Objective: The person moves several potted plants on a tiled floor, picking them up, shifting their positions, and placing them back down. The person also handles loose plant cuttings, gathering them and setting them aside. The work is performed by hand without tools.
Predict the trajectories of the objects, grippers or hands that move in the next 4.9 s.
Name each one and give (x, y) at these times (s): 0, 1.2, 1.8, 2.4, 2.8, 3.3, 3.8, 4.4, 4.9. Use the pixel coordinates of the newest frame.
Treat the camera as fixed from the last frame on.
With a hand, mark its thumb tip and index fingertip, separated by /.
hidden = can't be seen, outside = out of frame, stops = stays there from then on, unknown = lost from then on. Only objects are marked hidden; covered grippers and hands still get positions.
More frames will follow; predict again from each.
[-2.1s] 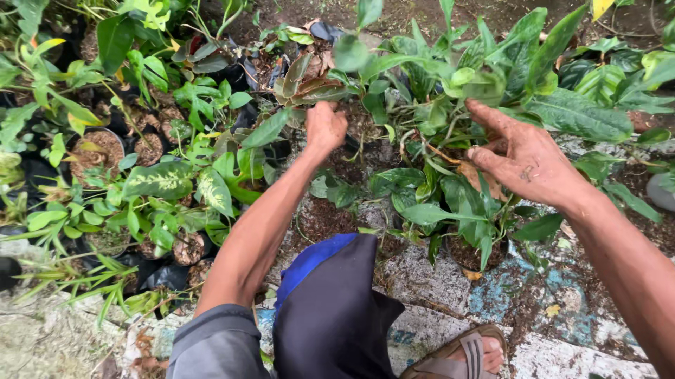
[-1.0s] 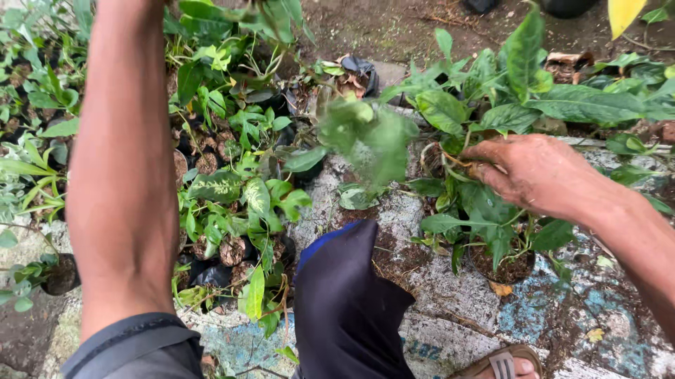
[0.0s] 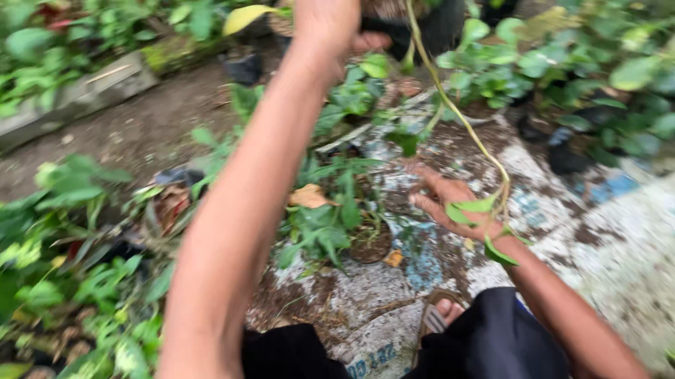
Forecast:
trailing vine plant in black polybag: hidden (455, 206) (460, 238) (482, 177) (501, 147) stops
right hand: (413, 202)/(413, 168) (457, 206)/(469, 164) (457, 249)/(488, 213) (465, 187)/(485, 174) (482, 153)/(520, 144) (499, 175)/(520, 159) (406, 218)/(405, 212) (256, 203)/(258, 190) (288, 174)/(292, 163)

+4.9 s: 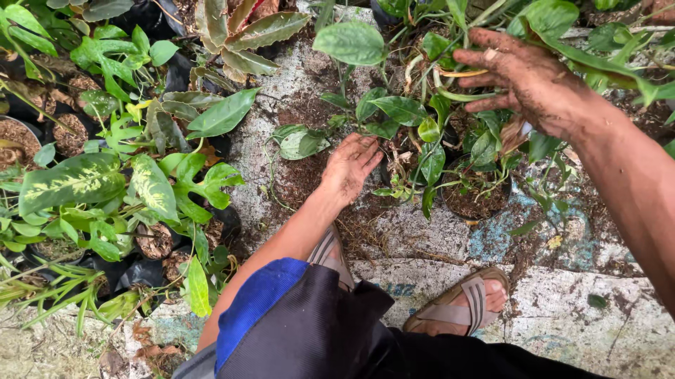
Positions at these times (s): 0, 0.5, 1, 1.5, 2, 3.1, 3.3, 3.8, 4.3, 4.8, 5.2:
small black pot with green plant and one red leaf: (475, 193) (475, 193) (475, 193) (475, 193) (475, 193) (475, 193) (475, 193) (475, 193) (473, 197) (565, 216) (539, 206)
left hand: (368, 139)/(368, 128) (354, 151)/(355, 150) (359, 160)/(364, 151) (351, 134)/(355, 120) (346, 157)/(350, 154) (293, 223)/(300, 202) (330, 225)/(335, 206) (426, 263)/(438, 251) (478, 218)/(483, 191) (541, 180)/(560, 153) (550, 174)/(593, 173)
right hand: (479, 52)/(473, 30) (476, 60)/(471, 28) (484, 49)/(487, 12) (402, 58)/(393, 42) (400, 51)/(404, 5) (406, 79)/(386, 46) (445, 139)/(429, 100) (588, 220)/(578, 209) (499, 208)/(500, 186) (576, 232)/(574, 219) (550, 222)/(561, 216)

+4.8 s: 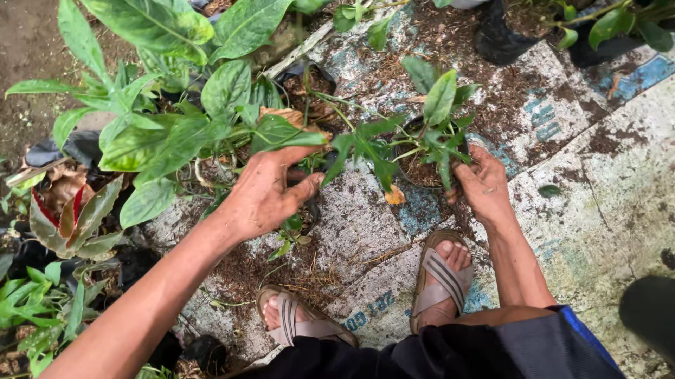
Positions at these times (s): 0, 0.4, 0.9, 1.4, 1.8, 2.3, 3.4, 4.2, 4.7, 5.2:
small black pot with green plant and one red leaf: (427, 160) (416, 159) (422, 154) (453, 138) (579, 140) (510, 107) (548, 124) (503, 133) (511, 130) (497, 139)
left hand: (327, 180)/(334, 144) (384, 140)/(411, 116) (340, 122)/(351, 111) (362, 218)/(351, 194) (429, 166)/(430, 146) (478, 159)/(467, 165) (435, 206)/(451, 191) (492, 135)/(484, 96) (487, 136)/(502, 100) (488, 139)/(504, 107)
right hand: (455, 161)/(449, 150) (441, 162)/(451, 148) (455, 154)/(458, 142) (494, 144)/(485, 135) (620, 163)/(607, 152) (552, 121)/(540, 112) (585, 146)/(574, 138) (525, 139)/(542, 131) (515, 144)/(525, 136) (504, 139)/(503, 132)

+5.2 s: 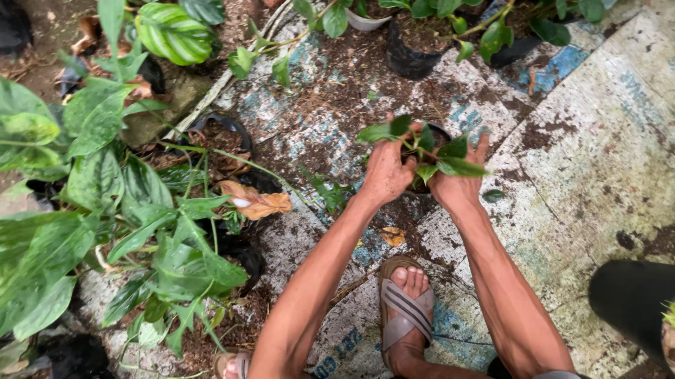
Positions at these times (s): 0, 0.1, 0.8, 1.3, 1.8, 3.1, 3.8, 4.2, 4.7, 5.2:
small black pot with green plant and one red leaf: (422, 160) (424, 152) (420, 157) (385, 139) (343, 121) (314, 106) (341, 116) (348, 108) (283, 353) outside
left hand: (414, 160)/(423, 126) (423, 160)/(424, 127) (402, 173)/(383, 146) (364, 154)/(369, 153) (326, 136)/(329, 147) (296, 122)/(299, 137) (337, 147)/(308, 139) (380, 158)/(370, 157) outside outside
right hand: (434, 155)/(430, 149) (432, 151)/(427, 139) (451, 177)/(457, 163) (478, 187)/(496, 170) (356, 261)/(334, 222) (459, 197)/(465, 211) (415, 115)/(436, 129) (353, 92)/(370, 107) (215, 165)/(244, 162) outside

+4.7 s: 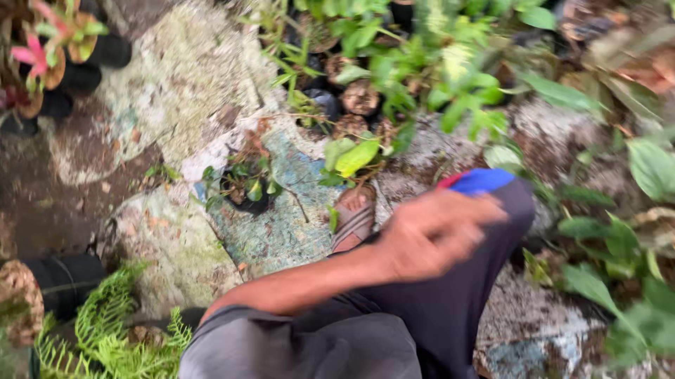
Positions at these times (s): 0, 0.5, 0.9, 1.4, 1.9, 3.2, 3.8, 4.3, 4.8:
small black pot with green plant and one red leaf: (454, 296) (287, 179) (177, 102) (194, 147) (192, 149) (192, 149) hidden hidden hidden
left hand: (460, 236)/(471, 221) (228, 210)/(213, 214) (190, 187)/(178, 213) (202, 202)/(191, 222) (196, 195)/(184, 218) unknown
right hand: (665, 312)/(646, 325) outside (199, 99)/(221, 101) (214, 141)/(234, 139) outside outside outside outside outside

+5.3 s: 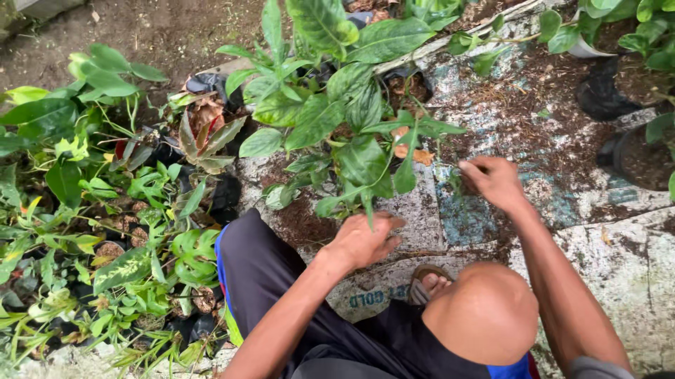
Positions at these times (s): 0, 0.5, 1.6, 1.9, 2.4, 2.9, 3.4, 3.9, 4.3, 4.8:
long-stemmed lobed-leaf plant in black polybag: (406, 87) (406, 87) (406, 87) (404, 89) (508, 144) (477, 165) (478, 164) (476, 170) (478, 169) (476, 164)
small brown piece of dry plant debris: hidden hidden hidden hidden hidden hidden hidden (500, 191) (517, 199) (432, 236)
left hand: (390, 241)/(400, 223) (351, 146)/(368, 122) (301, 172)/(325, 143) (294, 178)/(317, 146) (303, 183)/(319, 155) (349, 276)/(366, 274) (413, 204)/(420, 197) (442, 185)/(447, 173) (451, 179)/(455, 159) (455, 153)/(446, 129)
right hand: (462, 165)/(463, 167) (442, 124)/(442, 113) (412, 80)/(419, 71) (419, 80)/(421, 67) (539, 142)/(544, 123) (493, 187)/(505, 173) (451, 175)/(454, 154) (491, 193)/(496, 182) (521, 211)/(524, 202) (472, 161)/(491, 123)

